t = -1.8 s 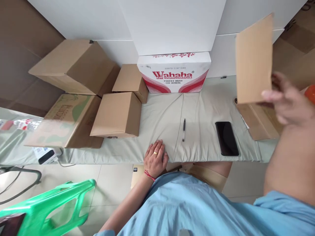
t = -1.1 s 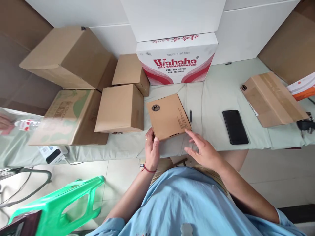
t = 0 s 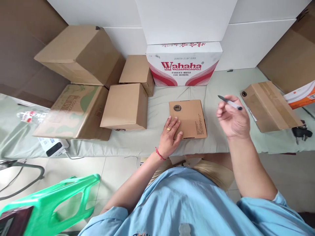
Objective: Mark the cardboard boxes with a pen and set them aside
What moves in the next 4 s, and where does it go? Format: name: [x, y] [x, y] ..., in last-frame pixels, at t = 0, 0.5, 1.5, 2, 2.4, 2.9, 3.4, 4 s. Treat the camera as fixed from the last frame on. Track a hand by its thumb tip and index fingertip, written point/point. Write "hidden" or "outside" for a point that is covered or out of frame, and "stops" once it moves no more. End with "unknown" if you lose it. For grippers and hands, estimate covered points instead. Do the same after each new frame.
flat square cardboard box: [188, 119] [186, 119] [185, 119] [189, 118] [204, 123] [199, 117] [190, 111] [182, 122]
black and white pen: [230, 102] [190, 109] [193, 107] [211, 125] hidden hidden hidden hidden
left hand: [180, 132]/[181, 122] [179, 133]/[181, 123] [180, 133]/[180, 123] [181, 138]/[175, 121] [203, 157]/[205, 141] [196, 156]/[200, 149] [169, 147]/[165, 127] [159, 134]/[162, 125]
right hand: [223, 105]/[224, 102] [181, 108]/[181, 107] [186, 105]/[185, 106] [206, 122]/[207, 119] [205, 130]/[206, 126] [212, 130]/[224, 129] [216, 114]/[215, 124] [205, 128]/[209, 133]

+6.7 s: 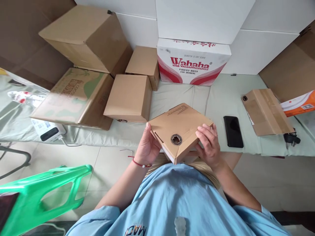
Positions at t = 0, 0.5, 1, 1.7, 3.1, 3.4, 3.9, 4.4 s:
flat square cardboard box: [179, 131] [173, 124] [183, 120] [185, 118] [184, 119] [184, 119] [184, 119] [189, 113]
black and white pen: hidden [205, 130] [210, 129] [208, 126] [210, 131] [211, 136] [207, 131] [207, 131]
left hand: [151, 122]/[160, 122] [157, 121]/[155, 120] [171, 133]/[163, 128] [183, 137]/[188, 130] [183, 138]/[188, 130] [184, 138]/[188, 130] [177, 136]/[176, 127] [180, 134]/[181, 126]
right hand: [196, 142]/[193, 132] [211, 129]/[203, 127] [218, 129]/[216, 128] [195, 127]/[194, 128] [199, 132]/[199, 133] [198, 133]/[197, 132] [218, 132]/[221, 122] [224, 136]/[238, 134]

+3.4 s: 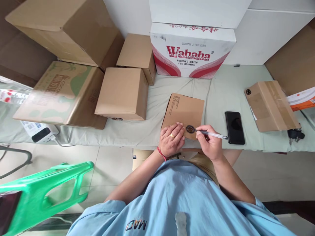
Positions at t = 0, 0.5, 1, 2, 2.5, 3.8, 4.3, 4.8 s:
flat square cardboard box: [184, 116] [183, 115] [188, 109] [186, 108] [184, 108] hidden [46, 89] [46, 89]
black and white pen: [212, 134] [208, 128] stops
black smartphone: [235, 128] [235, 128] [235, 125] [218, 129] [213, 127] [234, 131] stops
left hand: [183, 136]/[187, 128] [176, 134]/[175, 125] [179, 132]/[180, 124] [178, 132]/[180, 123] [176, 133]/[180, 124] unknown
right hand: [198, 131]/[197, 130] [219, 129]/[222, 118] [225, 132]/[240, 130] [208, 140]/[223, 127] [203, 137]/[219, 125] [211, 141]/[206, 139] [229, 139]/[224, 137] [256, 122]/[292, 112]

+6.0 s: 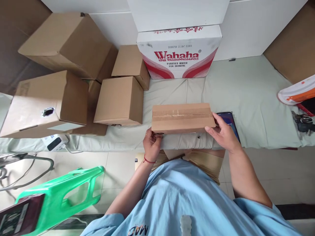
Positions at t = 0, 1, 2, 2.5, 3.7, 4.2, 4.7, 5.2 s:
long taped cardboard box: [183, 119] [188, 121] [174, 125] [183, 125] [179, 128] [178, 134] [172, 123] [178, 126]
left hand: [160, 137]/[158, 129] [171, 149]/[150, 128] [157, 145]/[153, 136] [146, 131]/[153, 127] [145, 131]/[152, 139] [142, 119]/[149, 125] unknown
right hand: [205, 126]/[209, 112] [219, 128]/[224, 117] [207, 145]/[208, 132] [221, 142]/[222, 121] [213, 137]/[212, 120] [206, 154]/[205, 135] [180, 164]/[191, 137] [212, 128]/[205, 126]

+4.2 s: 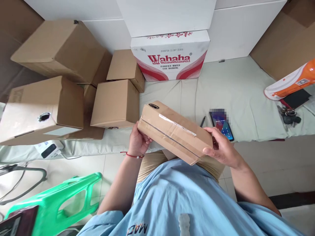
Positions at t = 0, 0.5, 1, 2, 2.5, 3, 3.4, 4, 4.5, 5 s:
long taped cardboard box: [175, 132] [168, 122] [174, 123] [177, 127] [176, 127] [182, 130] [176, 129] [169, 120] [166, 116] [165, 115]
black and white pen: [203, 122] [203, 122] [200, 128] [195, 122] [211, 114] [194, 123] [186, 125] [199, 99] [180, 92] [176, 93]
right hand: [201, 148]/[200, 132] [178, 161]/[187, 135] [207, 126]/[201, 124] [198, 127]/[193, 128] [204, 113]/[203, 111] [187, 127]/[187, 119] [178, 130]/[183, 126] [185, 99]/[185, 99] [169, 93]/[168, 98] [165, 96]/[166, 100]

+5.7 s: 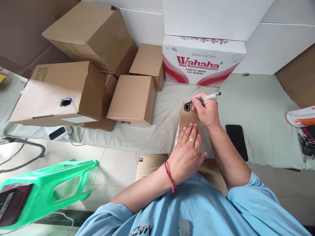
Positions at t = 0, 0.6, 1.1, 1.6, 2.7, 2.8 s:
long taped cardboard box: [187, 123] [187, 123] [187, 123] [186, 124] [147, 90] [147, 90]
black and white pen: [205, 98] [209, 100] [207, 102] [221, 113] [241, 143] [234, 142]
left hand: [206, 152]/[200, 131] [206, 151]/[201, 131] [205, 151]/[200, 131] [199, 150]/[198, 131] [149, 122]/[126, 107] [163, 128]/[151, 114]
right hand: [193, 99]/[191, 102] [197, 102]/[196, 107] [194, 105]/[192, 110] [210, 110]/[207, 112] [230, 137]/[226, 137] [224, 137]/[220, 137]

